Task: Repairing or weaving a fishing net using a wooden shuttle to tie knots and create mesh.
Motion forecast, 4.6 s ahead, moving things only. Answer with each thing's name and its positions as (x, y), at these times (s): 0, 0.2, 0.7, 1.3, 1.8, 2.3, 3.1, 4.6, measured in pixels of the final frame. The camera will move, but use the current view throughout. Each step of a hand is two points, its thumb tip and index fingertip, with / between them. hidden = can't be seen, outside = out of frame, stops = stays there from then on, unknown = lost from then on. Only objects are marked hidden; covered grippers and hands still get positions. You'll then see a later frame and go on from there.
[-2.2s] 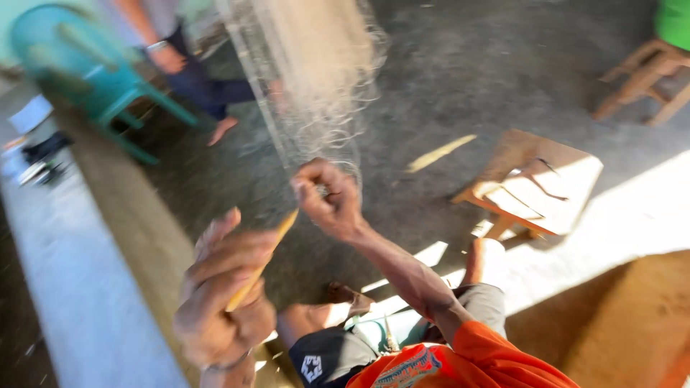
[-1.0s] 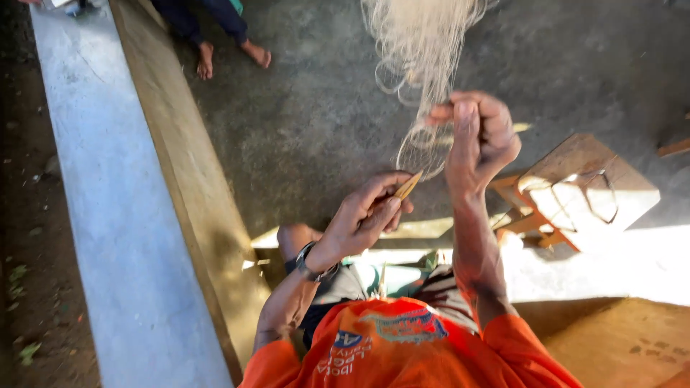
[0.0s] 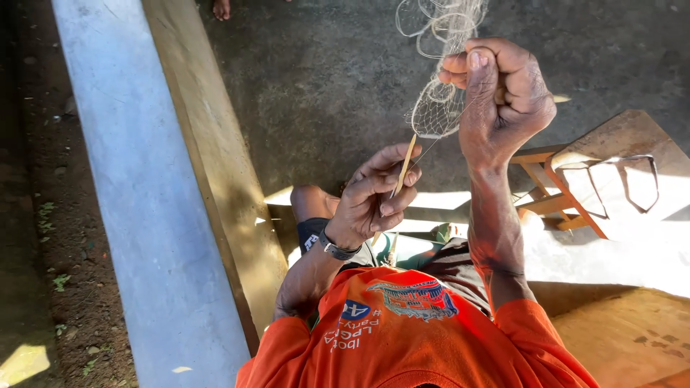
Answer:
wooden netting shuttle: (401, 178) (396, 179) (396, 158) (443, 171) (452, 163) (413, 123) (477, 46) (416, 63)
white fishing net: (444, 54) (460, 43) (473, 26) (469, 41) (488, 33) (493, 9) outside outside
left hand: (397, 184)/(416, 150) (397, 173)/(411, 148) (399, 159)/(411, 130) (456, 163)/(457, 153) (459, 160)/(467, 153) (415, 122)/(422, 111) (467, 62)/(503, 23) (417, 72)/(435, 61)
right hand: (483, 57)/(472, 47) (488, 57)/(477, 44) (523, 53)/(506, 44) (499, 91)/(479, 90) (519, 82)/(498, 81) (543, 68)/(524, 56) (475, 58)/(464, 52) (490, 67)/(473, 62)

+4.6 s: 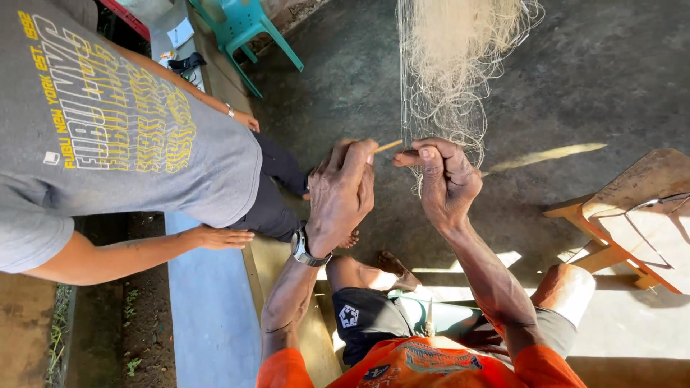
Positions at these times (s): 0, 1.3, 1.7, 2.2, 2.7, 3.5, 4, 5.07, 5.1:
wooden netting shuttle: (367, 153) (256, 305) (92, 139) (201, 204) (305, 167) (266, 180) (241, 191) (225, 201) (223, 201)
white fishing net: (453, 70) (442, 65) (452, 68) (451, 66) (406, 83) (372, 89) (353, 83) (342, 69) (342, 67)
left hand: (368, 159)/(380, 150) (301, 269)/(316, 258) (159, 118)/(177, 98) (244, 188)/(263, 167) (324, 153)/(328, 150) (273, 173)/(268, 143) (261, 188)/(248, 151) (251, 210)/(249, 159) (249, 209)/(247, 159)
right hand: (427, 147)/(415, 145) (400, 148)/(389, 134) (393, 144)/(398, 117) (372, 150)/(363, 143) (371, 151)/(362, 142) (364, 153)/(358, 133) (334, 155)/(323, 138) (316, 163)/(295, 161) (318, 165)/(301, 164)

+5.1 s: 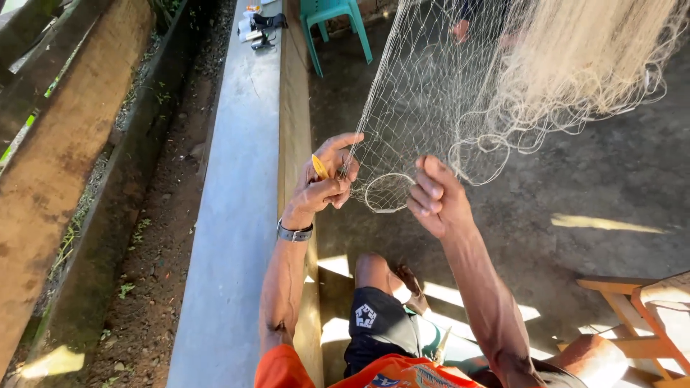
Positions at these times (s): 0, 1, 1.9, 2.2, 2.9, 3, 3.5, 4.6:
wooden netting shuttle: (321, 170) (319, 166) (365, 353) (428, 359) (394, 66) (400, 68) (415, 99) (473, 286)
white fishing net: (501, 75) (518, 75) (557, 68) (588, 75) (617, 81) (612, 82) (592, 93) (576, 76)
left hand: (343, 187)/(358, 137) (342, 177)/(347, 125) (418, 337)/(430, 328) (459, 362)/(461, 364) (429, 79)/(437, 79) (439, 82)/(430, 87) (427, 104)/(459, 116) (477, 278)/(482, 261)
right hand: (427, 165)/(410, 159) (397, 136)/(396, 107) (415, 147)/(434, 125) (419, 148)/(425, 136) (421, 153)/(424, 136) (414, 156)/(418, 139) (398, 161)/(405, 145) (447, 158)/(449, 150)

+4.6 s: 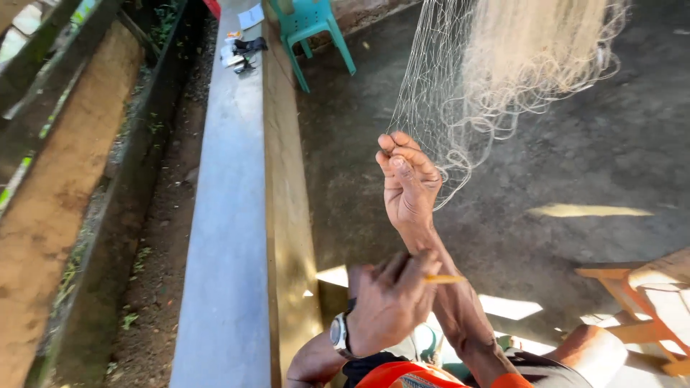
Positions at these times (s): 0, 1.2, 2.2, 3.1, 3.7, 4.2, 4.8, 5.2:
wooden netting shuttle: (426, 280) (465, 305) (420, 307) (380, 149) (423, 216) (404, 291) (422, 308) (424, 313)
white fishing net: (501, 70) (543, 73) (532, 75) (514, 81) (507, 89) (493, 91) (491, 93) (513, 82)
left hand: (429, 272)/(433, 255) (481, 309)/(480, 274) (439, 318)/(438, 272) (401, 153)/(417, 148) (437, 276)/(431, 269) (398, 275)/(408, 253) (431, 310)/(442, 271) (433, 316)/(448, 275)
right hand: (397, 159)/(397, 150) (449, 179)/(452, 156) (459, 178)/(451, 175) (450, 173)/(438, 176) (434, 160)/(423, 162) (435, 167)/(428, 171) (465, 190)/(463, 184) (445, 196)/(451, 183)

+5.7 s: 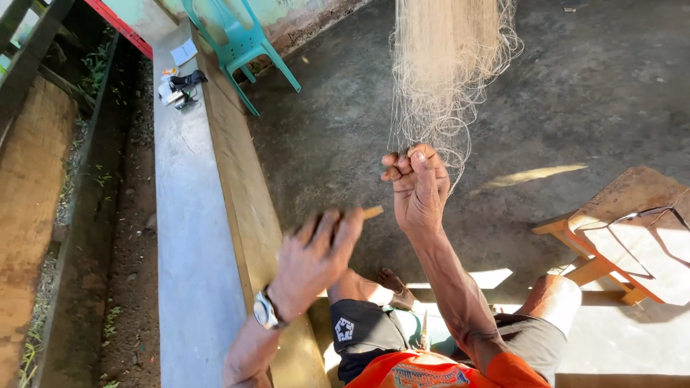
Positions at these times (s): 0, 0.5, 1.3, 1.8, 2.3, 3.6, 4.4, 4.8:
wooden netting shuttle: (347, 220) (344, 150) (353, 156) (340, 326) (386, 268) (372, 150) (416, 272) (435, 324)
white fishing net: (444, 70) (450, 68) (443, 70) (437, 77) (424, 87) (443, 80) (421, 85) (419, 89)
left hand: (358, 223)/(359, 209) (366, 143)/(373, 148) (368, 152)/(382, 147) (339, 278)/(355, 266) (396, 271)/(397, 244) (399, 164)/(412, 161) (382, 308)/(393, 288) (424, 328)/(439, 300)
right hand: (419, 157)/(409, 156) (419, 161)/(406, 164) (414, 164)/(402, 167) (402, 150)/(390, 152) (379, 184)/(390, 163) (399, 158)/(392, 167) (402, 149)/(399, 157) (422, 169)/(421, 164)

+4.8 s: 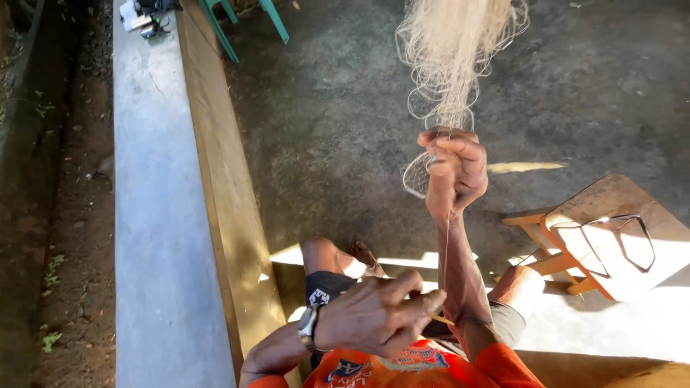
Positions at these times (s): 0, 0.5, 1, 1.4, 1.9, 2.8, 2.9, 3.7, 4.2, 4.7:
wooden netting shuttle: (433, 316) (354, 118) (368, 112) (376, 125) (374, 279) (307, 288) (300, 295) (266, 301) (247, 258) (340, 167)
white fishing net: (458, 59) (472, 44) (484, 45) (482, 46) (470, 56) (449, 52) (452, 54) (423, 92) (437, 107) (425, 106)
left hand: (422, 319)/(439, 292) (371, 116)/(390, 128) (386, 112)/(410, 121) (398, 125)/(412, 122) (386, 274)/(400, 242) (320, 268)/(332, 255) (321, 273)/(325, 261) (296, 273)/(297, 260) (277, 242)/(289, 235) (374, 158)/(383, 141)
right hand: (443, 153)/(443, 147) (460, 145)/(425, 144) (461, 144)/(418, 147) (454, 144)/(413, 142) (428, 124)/(397, 128) (325, 160)/(312, 161) (325, 162)/(317, 154) (445, 165)/(411, 161) (445, 206)/(402, 197) (427, 222)/(408, 215)

